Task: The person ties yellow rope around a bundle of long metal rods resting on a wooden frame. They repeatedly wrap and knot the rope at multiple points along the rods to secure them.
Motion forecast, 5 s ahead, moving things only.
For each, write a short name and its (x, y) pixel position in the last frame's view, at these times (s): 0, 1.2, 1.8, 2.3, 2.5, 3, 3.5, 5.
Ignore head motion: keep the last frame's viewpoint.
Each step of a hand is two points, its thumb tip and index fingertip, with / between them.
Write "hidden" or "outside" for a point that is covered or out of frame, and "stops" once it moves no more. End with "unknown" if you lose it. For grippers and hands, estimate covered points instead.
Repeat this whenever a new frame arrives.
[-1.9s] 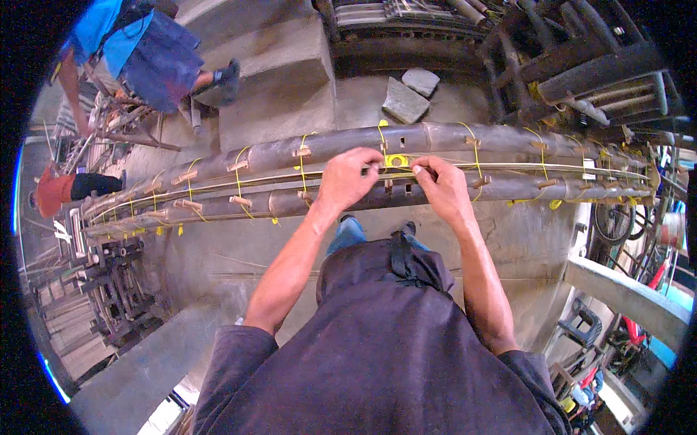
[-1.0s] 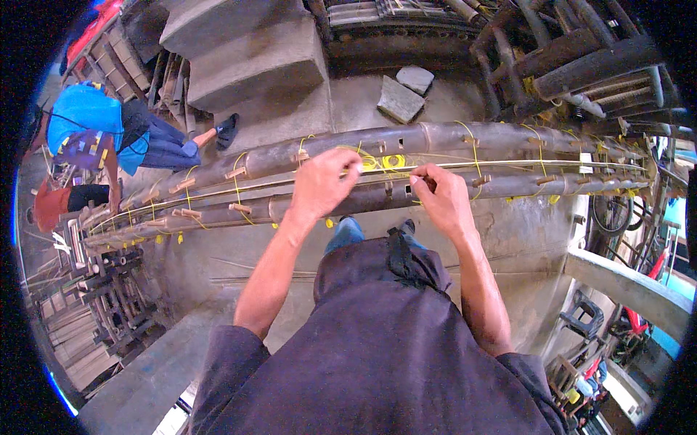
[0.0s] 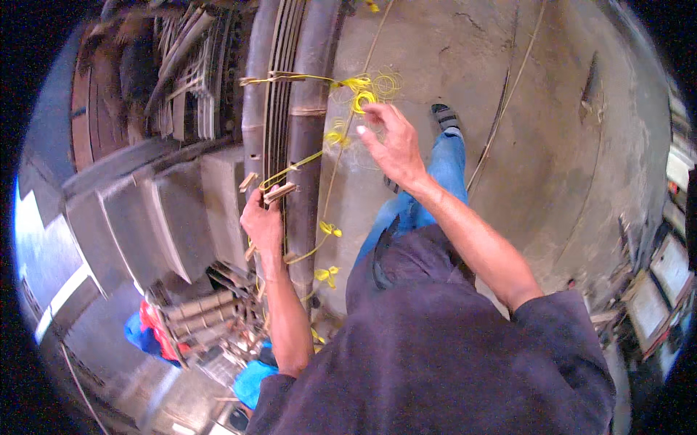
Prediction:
yellow rope with bundled end: (337, 137) (337, 137) (337, 137) (337, 137) (342, 175) (290, 196) (326, 168) (295, 148)
left hand: (277, 190)/(268, 188) (271, 183)/(262, 188) (278, 183)/(268, 187) (277, 188)/(267, 189) (275, 196)/(269, 195) (288, 188)/(281, 188) (296, 171)/(295, 175) (295, 172)/(290, 173)
right hand: (365, 132)/(368, 117) (305, 161)/(303, 157) (312, 165)/(305, 161) (325, 172)/(323, 163) (357, 170)/(359, 164) (293, 168)/(293, 160) (295, 142)/(303, 136) (290, 144)/(285, 140)

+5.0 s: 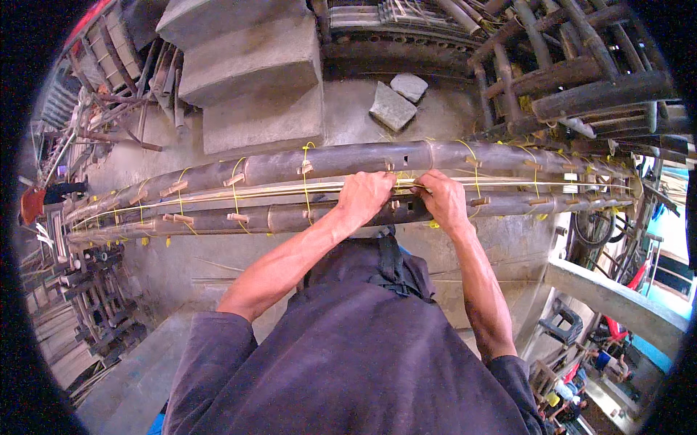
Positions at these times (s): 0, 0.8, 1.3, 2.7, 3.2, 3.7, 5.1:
yellow rope with bundled end: (404, 183) (404, 178) (401, 179) (407, 218) (401, 218) hidden hidden
left hand: (389, 192)/(385, 186) (389, 192)/(384, 185) (389, 197)/(390, 187) (314, 329)/(309, 330) (366, 177)/(366, 174) (367, 173)/(361, 157) (377, 173)/(376, 171)
right hand: (418, 190)/(420, 184) (424, 188)/(430, 188) (422, 179)/(428, 177) (406, 316)/(407, 315) (412, 197)/(414, 193) (454, 198)/(473, 172) (403, 170)/(405, 169)

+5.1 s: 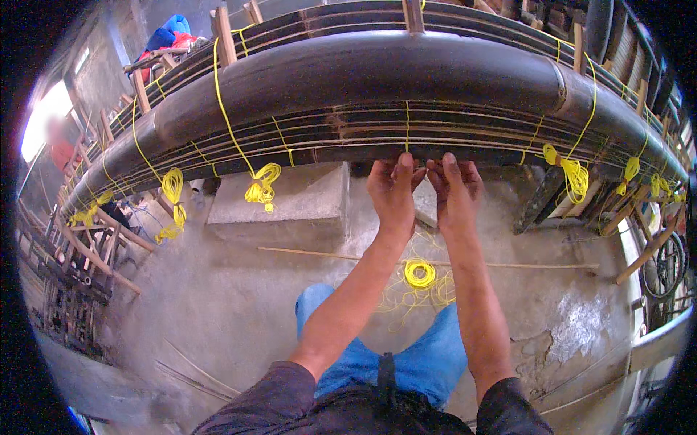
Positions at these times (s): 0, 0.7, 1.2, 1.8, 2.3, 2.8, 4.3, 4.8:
loose thin yellow string: (419, 294) (419, 294) (419, 294) (419, 294) (419, 294) (419, 294) (419, 294) (433, 302)
left hand: (405, 158)/(403, 160) (374, 153)/(381, 160) (393, 158)/(395, 162) (397, 143)/(396, 144) (412, 149)/(408, 146) (399, 154)/(398, 155) (358, 204)/(356, 193) outside
right hand: (448, 157)/(452, 164) (408, 159)/(408, 160) (439, 157)/(438, 167) (441, 155)/(441, 163) (442, 158)/(442, 165) (414, 160)/(422, 156) (423, 177)/(417, 169) (444, 302)/(441, 301)

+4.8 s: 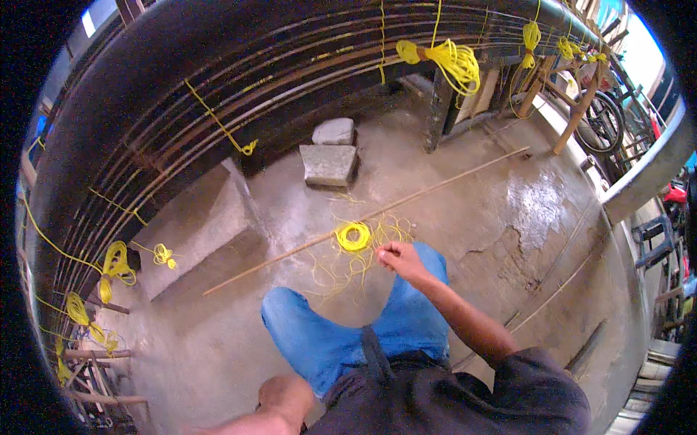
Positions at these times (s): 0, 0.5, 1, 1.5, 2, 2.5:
loose thin yellow string: (365, 259) (360, 260) (340, 283) (334, 292) stops
right hand: (379, 252)/(376, 252) (383, 249)/(380, 247) (339, 219)/(332, 216) (302, 131)/(312, 143) (321, 97)/(327, 108) (301, 108)/(306, 115)

